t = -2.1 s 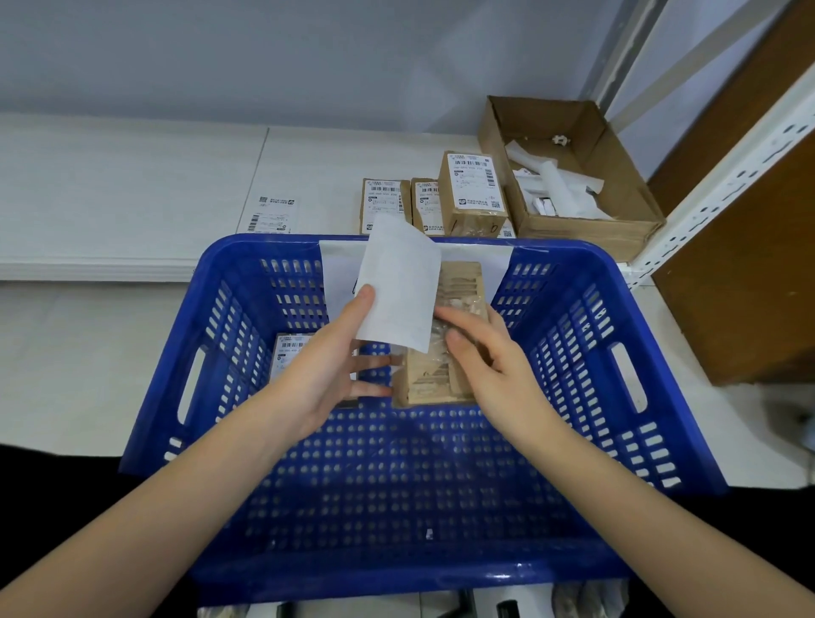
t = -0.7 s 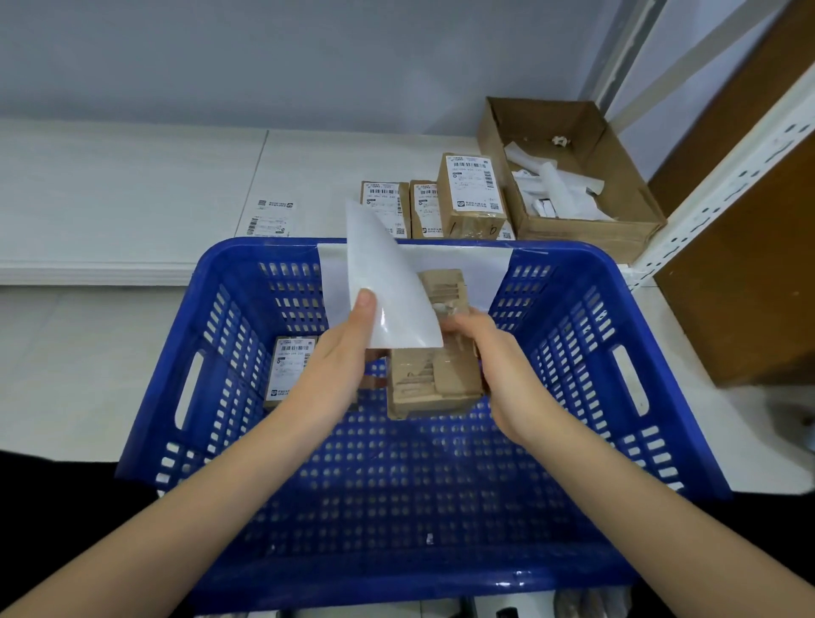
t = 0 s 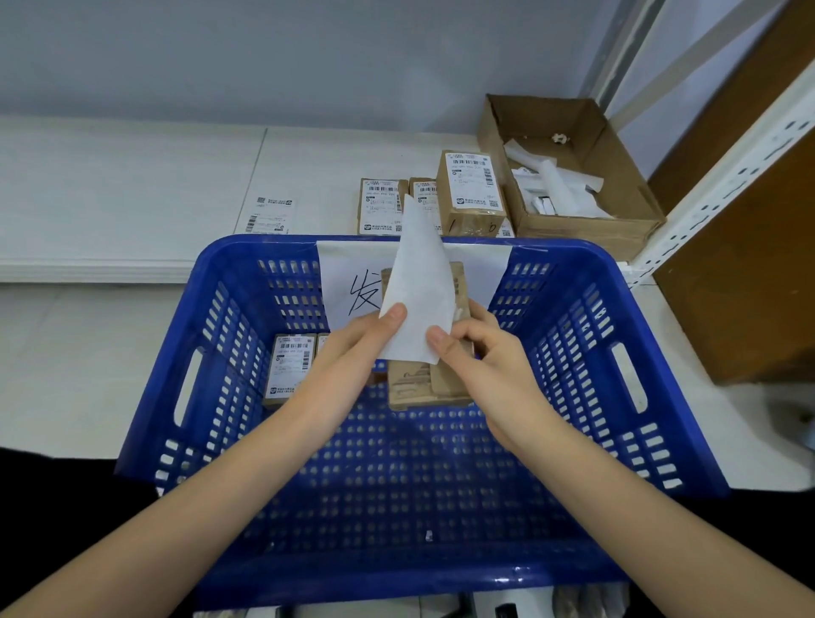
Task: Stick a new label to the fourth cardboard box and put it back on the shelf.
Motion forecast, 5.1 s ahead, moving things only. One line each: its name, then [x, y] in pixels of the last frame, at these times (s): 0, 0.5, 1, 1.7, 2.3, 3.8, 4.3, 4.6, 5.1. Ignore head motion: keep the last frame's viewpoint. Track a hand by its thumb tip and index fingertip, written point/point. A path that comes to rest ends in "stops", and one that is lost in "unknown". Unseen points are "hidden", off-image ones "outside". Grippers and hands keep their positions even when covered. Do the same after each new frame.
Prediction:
white shipping label: [418, 287] [439, 273] [409, 352] [405, 332] [480, 343] [423, 281] [419, 300] [425, 298] [427, 312]
small cardboard box: [430, 342] [438, 338] [424, 324] [426, 329] [420, 335] [434, 337] [428, 336] [429, 332] [430, 329]
left hand: [403, 308]/[426, 323] [399, 288]/[412, 299] [441, 343]/[443, 324] [444, 354]/[453, 330] [424, 346]/[430, 349] [384, 299]/[397, 302] [389, 310]/[396, 321] [393, 316]/[413, 317] [403, 328]/[400, 345]
right hand: [423, 332]/[428, 356] [434, 328]/[432, 353] [411, 374]/[414, 348] [416, 377]/[430, 356] [419, 381]/[426, 333] [469, 308]/[441, 292] [452, 323]/[450, 337] [460, 323]/[458, 334] [458, 326]/[467, 342]

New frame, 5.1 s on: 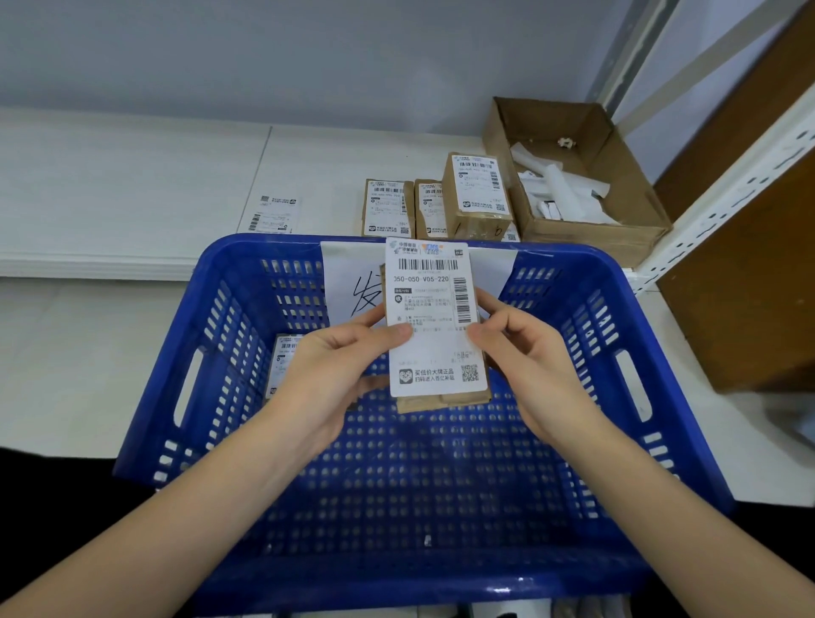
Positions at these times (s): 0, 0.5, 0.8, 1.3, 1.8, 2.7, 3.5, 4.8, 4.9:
white shipping label: [434, 317] [435, 324] [435, 324] [434, 326] [432, 326] [437, 319] [430, 304] [461, 293] [455, 300]
small cardboard box: [437, 335] [437, 333] [436, 333] [434, 333] [433, 332] [435, 324] [430, 309] [460, 302] [455, 306]
left hand: [410, 334]/[405, 350] [413, 342]/[396, 362] [414, 346]/[397, 363] [416, 350]/[399, 363] [414, 353]/[398, 364] [408, 340]/[397, 353] [403, 323]/[389, 338] [428, 364]/[465, 336] [433, 374]/[456, 362]
right hand: [465, 332]/[475, 349] [465, 332]/[478, 349] [463, 335]/[477, 351] [462, 336]/[483, 356] [456, 341]/[478, 357] [451, 342]/[485, 350] [455, 327]/[467, 280] [484, 310]/[495, 282] [477, 313]/[491, 281]

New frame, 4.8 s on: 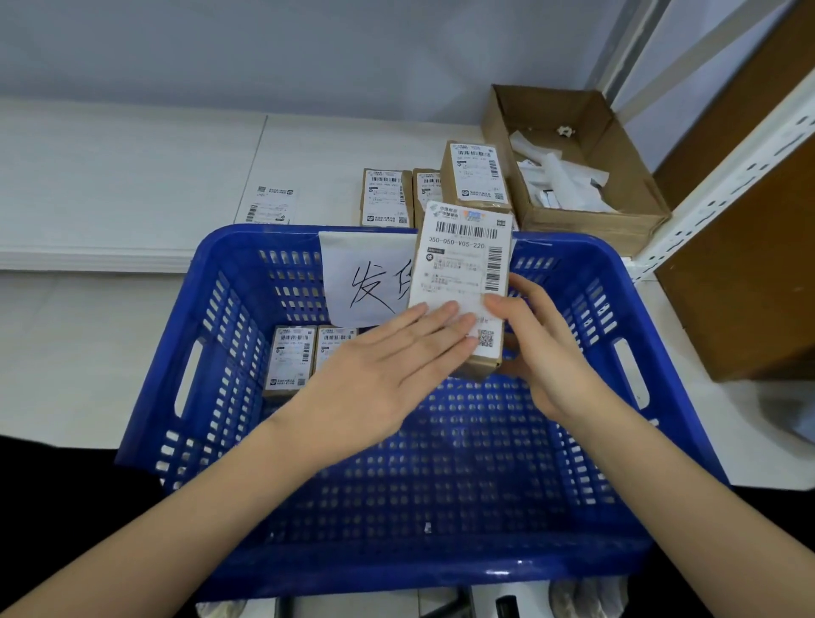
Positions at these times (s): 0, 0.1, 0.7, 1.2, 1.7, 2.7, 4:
white shipping label: [460, 280] [454, 287] [416, 329] [428, 309] [462, 340] [423, 345] [425, 232]
small cardboard box: [460, 289] [454, 294] [416, 333] [428, 313] [458, 342] [423, 348] [424, 245]
left hand: [428, 351]/[465, 324] [433, 361]/[456, 349] [417, 318]/[395, 252] [418, 322]/[398, 250] [446, 370]/[438, 271] [410, 303]/[413, 251] [477, 257]/[372, 181]
right hand: [483, 297]/[495, 270] [476, 301]/[490, 269] [430, 343]/[449, 282] [451, 323]/[462, 276] [498, 272]/[484, 291] [422, 349]/[456, 280] [421, 303]/[459, 222]

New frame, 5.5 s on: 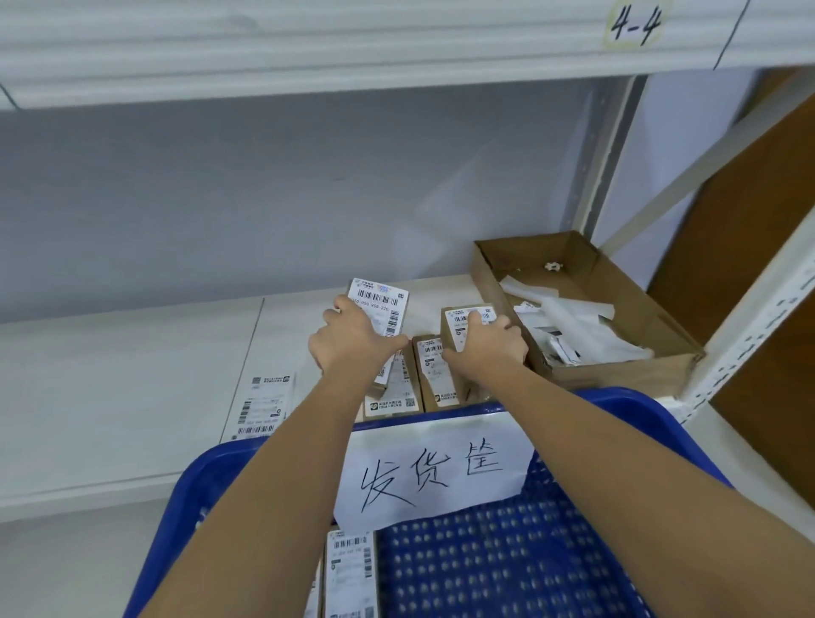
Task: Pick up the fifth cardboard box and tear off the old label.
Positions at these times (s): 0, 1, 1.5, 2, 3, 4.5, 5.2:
white shipping label: [379, 321] [415, 470] [420, 592] [414, 561] [408, 569] [407, 561] [407, 561]
small cardboard box: [378, 331] [418, 500] [420, 610] [414, 572] [408, 577] [408, 566] [408, 566]
small labeled cardboard box: [472, 344] [519, 482] [500, 603] [482, 574] [465, 576] [461, 563] [461, 563]
left hand: [404, 336]/[343, 311] [462, 477]/[379, 425] [457, 596]/[389, 538] [444, 566]/[388, 519] outside/[416, 593] [402, 473]/[378, 429] [410, 380]/[385, 363]
right hand: [444, 349]/[477, 317] [470, 487]/[521, 435] outside/[505, 560] [457, 600]/[493, 550] outside/[453, 577] [450, 482]/[469, 443] [425, 380]/[437, 357]

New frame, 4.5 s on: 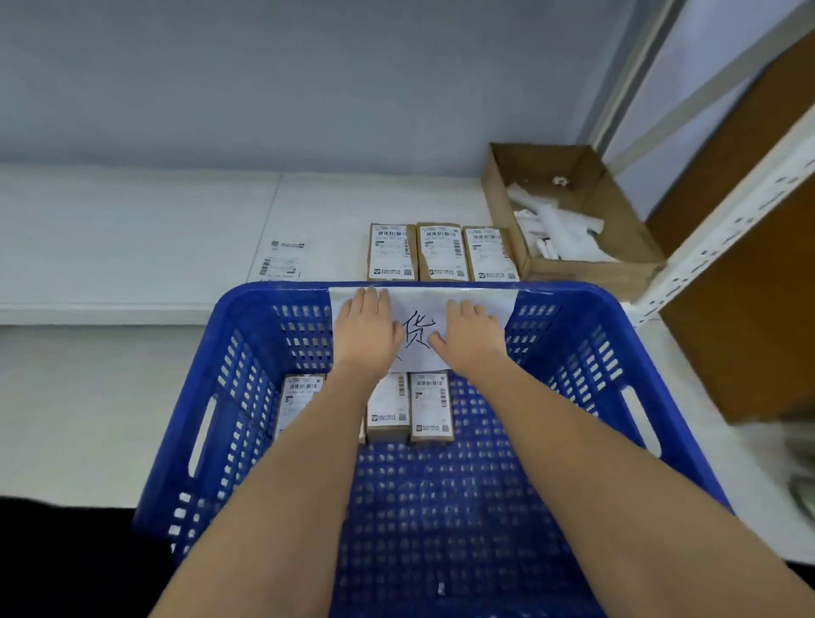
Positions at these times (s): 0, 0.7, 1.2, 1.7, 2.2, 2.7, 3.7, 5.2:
small labeled cardboard box: [392, 252] [392, 247] [388, 249] [359, 246] [356, 241] [389, 223] [402, 253] [435, 412]
small labeled cardboard box: [442, 252] [439, 246] [436, 247] [415, 244] [422, 226] [490, 229] [495, 237] [495, 237]
left hand: [395, 313]/[379, 281] [410, 253]/[390, 237] [406, 257]/[384, 241] [384, 250]/[355, 239] [381, 248]/[348, 238] [416, 231]/[383, 220] [428, 264]/[390, 228] [394, 456]/[404, 352]
right hand: [432, 327]/[452, 305] [423, 254]/[436, 238] [414, 254]/[431, 244] [389, 263]/[410, 235] [399, 234]/[422, 215] [466, 239]/[491, 214] [436, 259]/[424, 249] [470, 460]/[445, 352]

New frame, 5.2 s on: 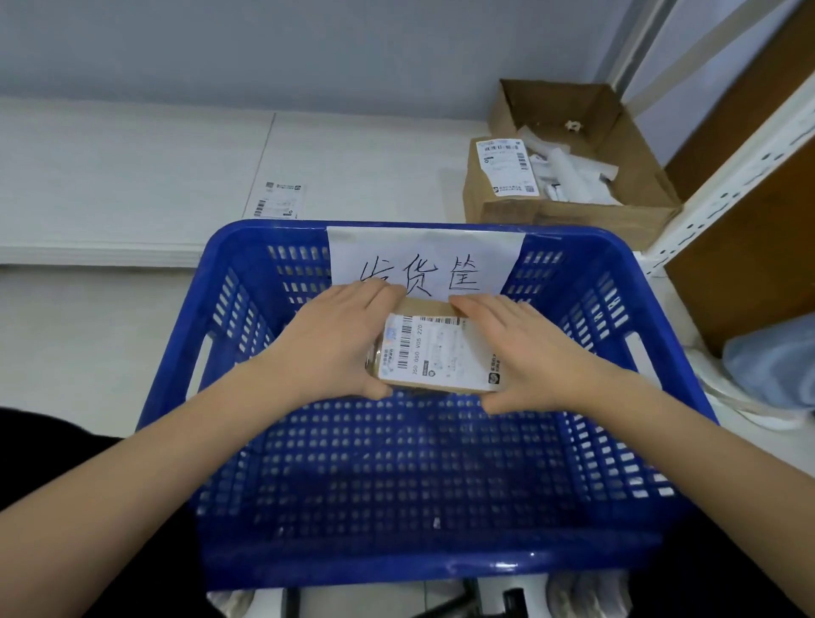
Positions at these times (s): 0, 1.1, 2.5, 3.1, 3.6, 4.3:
small labeled cardboard box: [437, 348] [446, 350] [447, 347] [459, 340] [461, 351] [476, 345]
left hand: [394, 390]/[406, 287] [409, 414]/[401, 315] [413, 408]/[397, 314] [417, 410]/[408, 309] [420, 405]/[415, 320] [429, 410]/[430, 312]
right hand: [471, 396]/[448, 288] [419, 386]/[432, 364] [428, 375]/[437, 390] [441, 363]/[456, 372] [416, 370]/[448, 380] [442, 357]/[464, 380]

